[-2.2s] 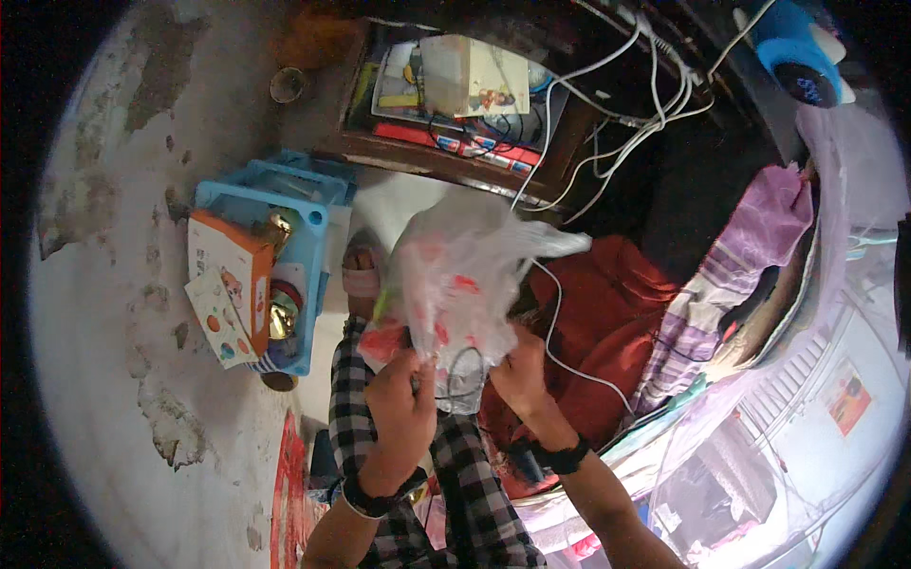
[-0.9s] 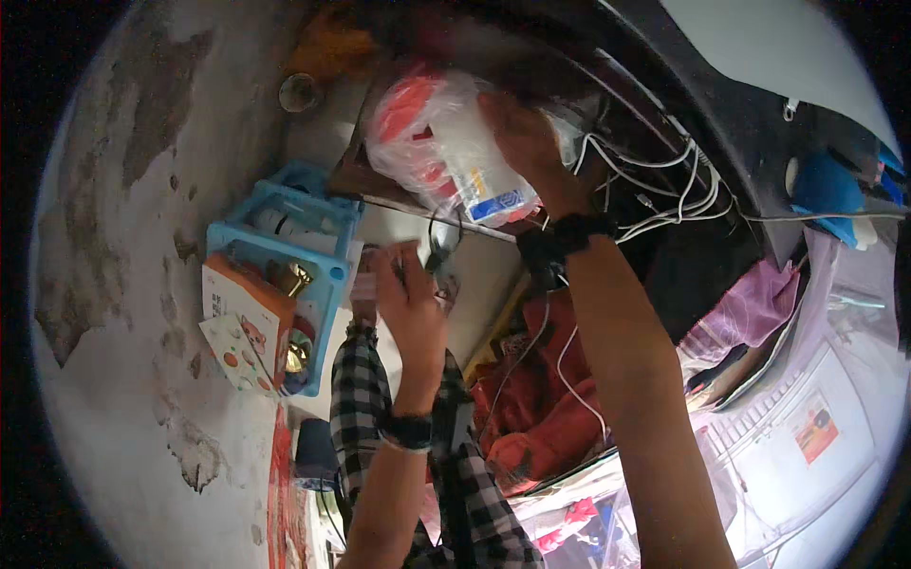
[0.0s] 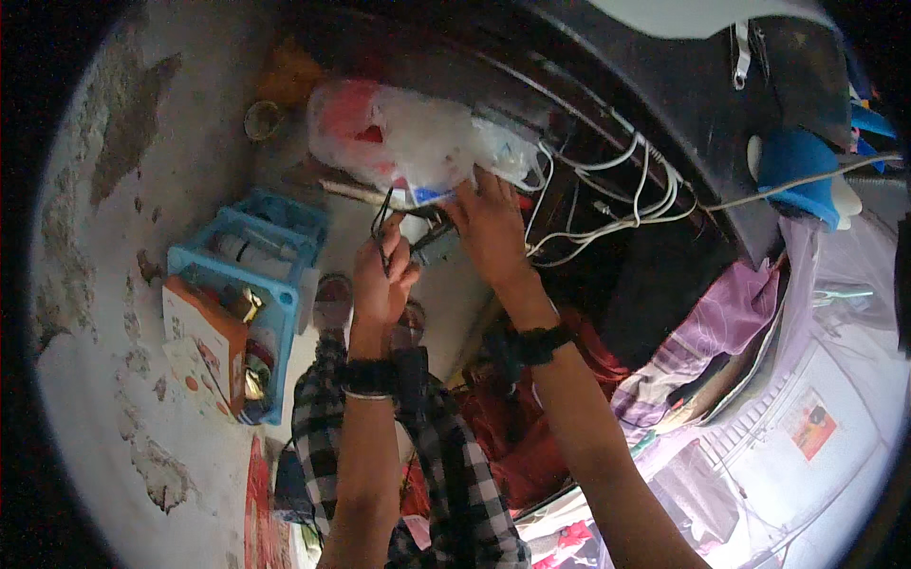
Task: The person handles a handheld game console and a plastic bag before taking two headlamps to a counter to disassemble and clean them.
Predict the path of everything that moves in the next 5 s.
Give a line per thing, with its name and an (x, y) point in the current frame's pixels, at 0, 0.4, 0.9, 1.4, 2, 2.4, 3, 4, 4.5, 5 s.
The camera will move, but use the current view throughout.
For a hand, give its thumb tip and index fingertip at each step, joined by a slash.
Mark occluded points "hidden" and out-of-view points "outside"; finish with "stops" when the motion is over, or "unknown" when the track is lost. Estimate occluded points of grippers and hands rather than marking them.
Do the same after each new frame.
black charger with cable: (413, 230) (426, 261) (442, 454) (493, 555) outside outside outside outside outside outside
left hand: (380, 230)/(404, 212) (390, 241)/(406, 224) (403, 447)/(431, 432) (497, 562)/(504, 537) outside outside outside outside outside outside
right hand: (454, 202)/(460, 177) (487, 345)/(495, 318) (480, 531)/(478, 518) outside outside outside outside outside outside outside

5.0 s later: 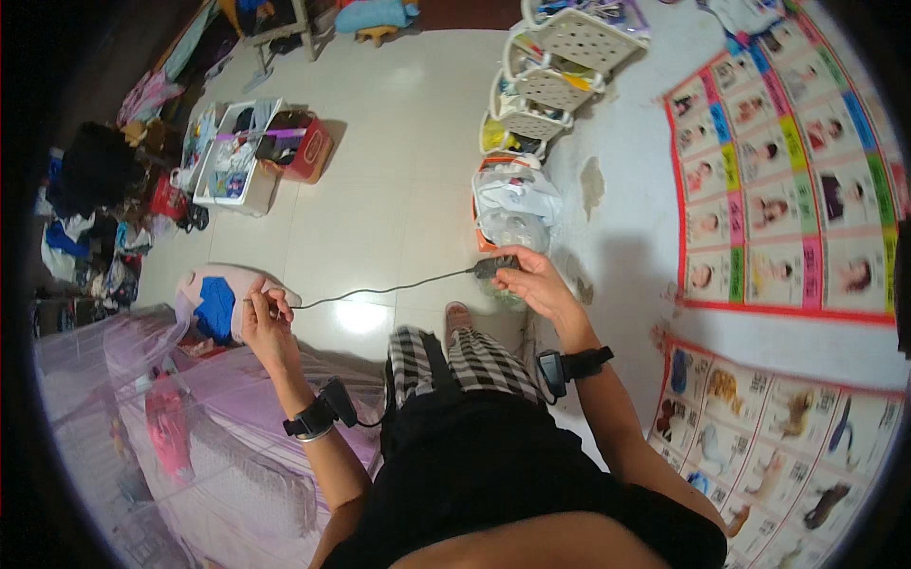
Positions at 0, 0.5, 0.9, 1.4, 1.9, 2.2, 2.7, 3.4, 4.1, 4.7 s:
black charger with cable: (490, 267) (434, 183) (421, 140) (433, 72) (432, 18) outside outside outside (692, 28) (751, 91)
purple mesh curtain: hidden hidden (574, 10) (574, 10) (574, 10) (574, 10) (574, 10) outside outside outside
left hand: (253, 291)/(262, 276) (299, 150)/(308, 151) (376, 89)/(383, 96) outside outside outside outside outside unknown
right hand: (502, 274)/(495, 258) (448, 184)/(447, 196) (437, 146)/(435, 157) (441, 65)/(441, 77) (438, 14)/(438, 24) outside/(459, 5) outside outside (697, 28)/(697, 33) (755, 92)/(752, 93)

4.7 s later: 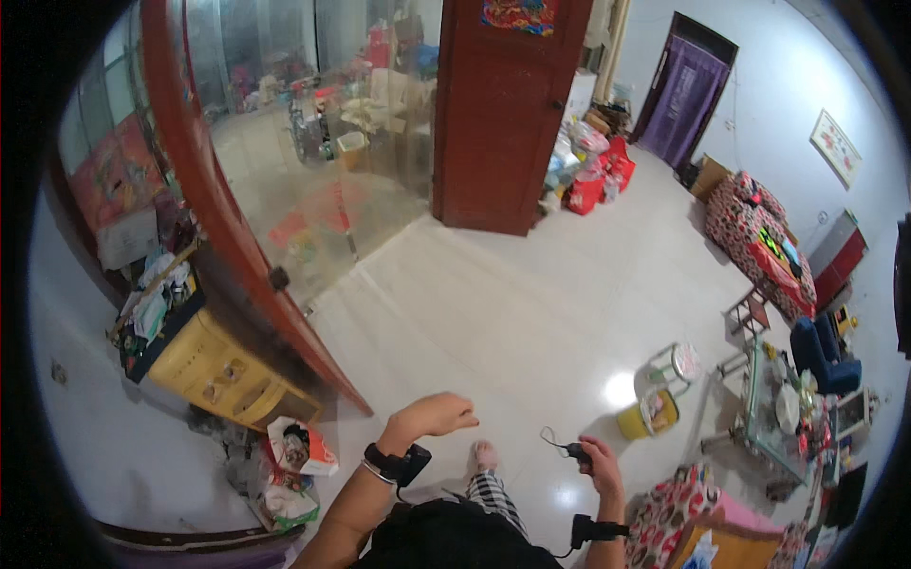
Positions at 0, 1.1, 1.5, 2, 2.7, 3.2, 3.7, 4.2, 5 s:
black charger with cable: (575, 451) (342, 151) (311, 162) (252, 162) (251, 150) (251, 144) (231, 144) (241, 117) (239, 112)
clear plastic strip curtain: (320, 142) (320, 142) (321, 111) (320, 106) hidden hidden hidden hidden hidden
left hand: (479, 428)/(474, 416) (344, 155)/(347, 163) (289, 148)/(292, 152) (238, 155)/(238, 162) (205, 178)/(204, 188) (240, 143)/(241, 145) (231, 142)/(231, 143) (237, 119)/(238, 119) (227, 116)/(229, 116)
right hand: (584, 445)/(578, 441) (386, 183)/(384, 180) (339, 149)/(335, 143) (398, 108)/(401, 105) (315, 138)/(318, 139) (317, 141)/(321, 143) (265, 135)/(266, 137) (259, 124)/(259, 128) (243, 115)/(242, 117)

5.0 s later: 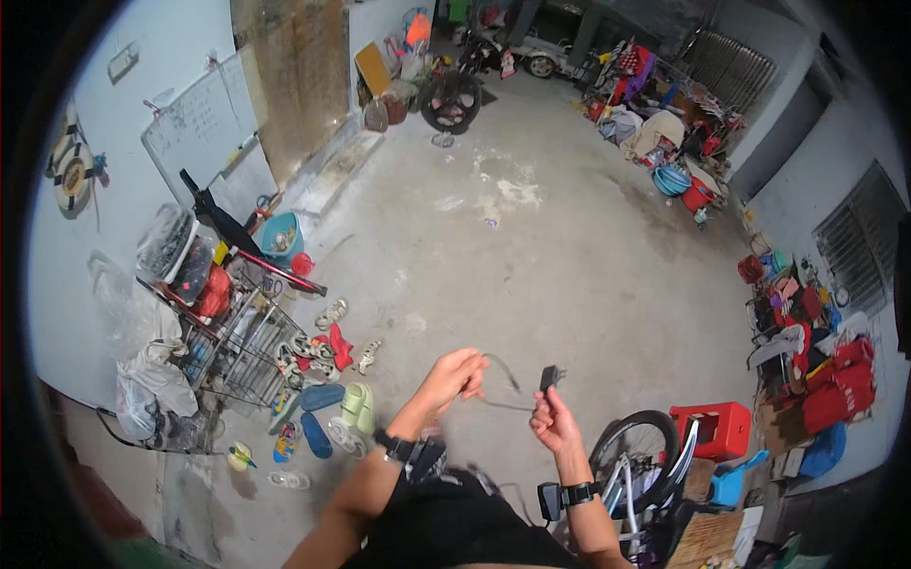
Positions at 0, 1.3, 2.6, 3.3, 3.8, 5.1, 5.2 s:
black charger with cable: (548, 380) (486, 93) (374, 21) (367, 4) stops
left hand: (473, 354)/(481, 363) (424, 80)/(430, 83) (346, 22)/(345, 22) outside stops
right hand: (558, 382)/(542, 390) (492, 100)/(488, 105) (375, 22)/(375, 25) (360, 8)/(365, 7) stops

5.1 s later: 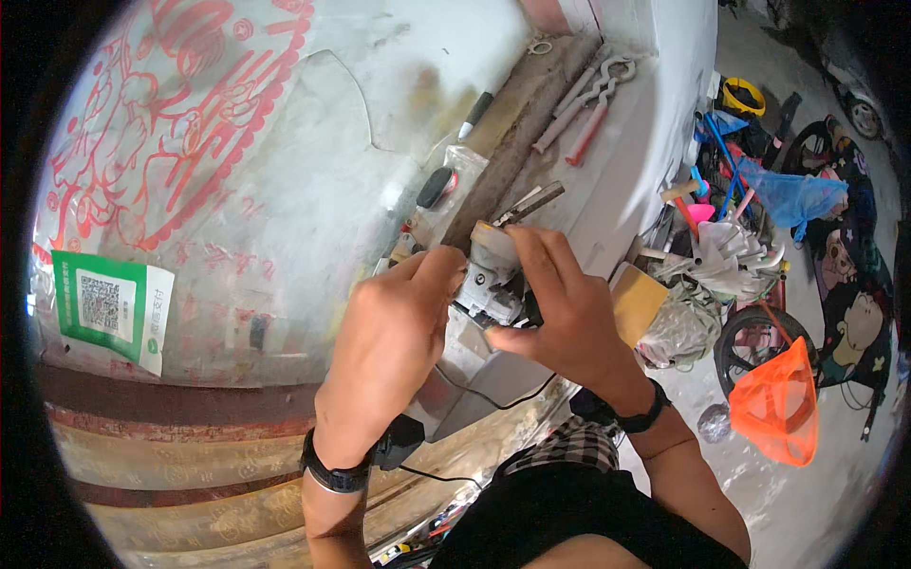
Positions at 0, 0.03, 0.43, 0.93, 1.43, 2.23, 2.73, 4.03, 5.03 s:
black charger with cable: (532, 309) (533, 310) (499, 314) (527, 466) (349, 565) (216, 435) (171, 391) (253, 190) (288, 226)
patterned translucent strip curtain: (199, 477) (199, 477) (199, 477) (199, 477) (199, 477) (276, 446) (251, 367) hidden hidden
left hand: (442, 284)/(448, 270) (442, 283)/(448, 269) (344, 268)/(354, 247) (374, 505)/(366, 503) (316, 534)/(312, 530) (232, 474)/(232, 474) (173, 428)/(179, 425) (233, 240)/(238, 241) (287, 232)/(289, 230)
right hand: (502, 322)/(513, 228) (502, 321)/(513, 228) (498, 317)/(515, 223) (496, 380)/(569, 329) outside/(328, 562) (214, 378)/(202, 358) (176, 269)/(178, 246) (257, 197)/(258, 201) (292, 205)/(295, 203)

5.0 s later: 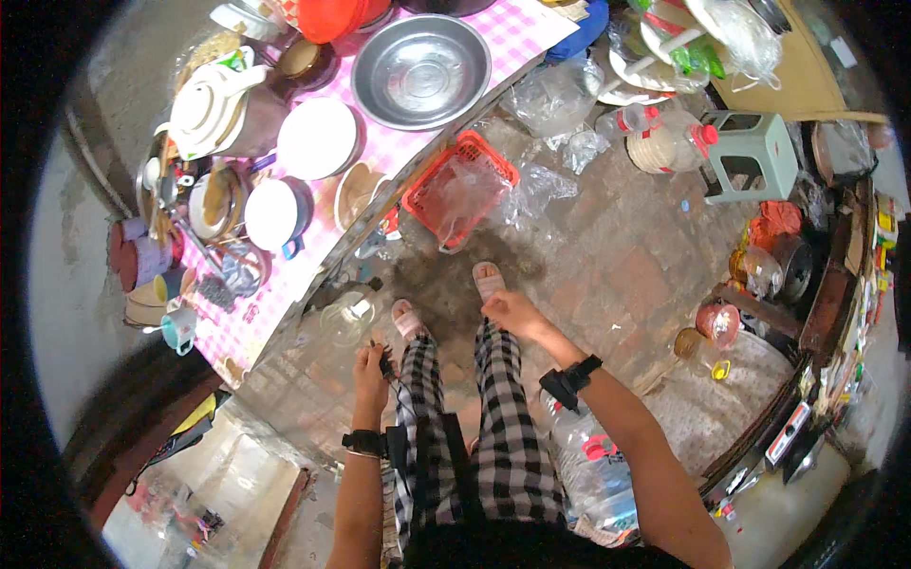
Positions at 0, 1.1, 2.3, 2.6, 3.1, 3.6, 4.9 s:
black charger with cable: (386, 367) (346, 278) (369, 281) (372, 298) (404, 333) (439, 303) (494, 325)
red basket with clear plastic: (460, 189) (453, 196) (503, 218) stops
light wooden drawer: (392, 197) (392, 197) (413, 219) (418, 224) (427, 238) (419, 237) (419, 237)
blue and clear plastic packets: hidden hidden hidden hidden (425, 195) (425, 195) (396, 215)
left hand: (378, 343)/(382, 351) (339, 269)/(334, 266) (352, 274)/(353, 272) (375, 293)/(366, 288) (409, 326)/(394, 317) (445, 303)/(440, 295) (398, 241)/(399, 214)
right hand: (484, 309)/(489, 313) (482, 222)/(481, 225) (442, 153)/(436, 139) (472, 177)/(468, 163) (506, 214)/(501, 200) (462, 309)/(464, 287) (490, 327)/(489, 324)

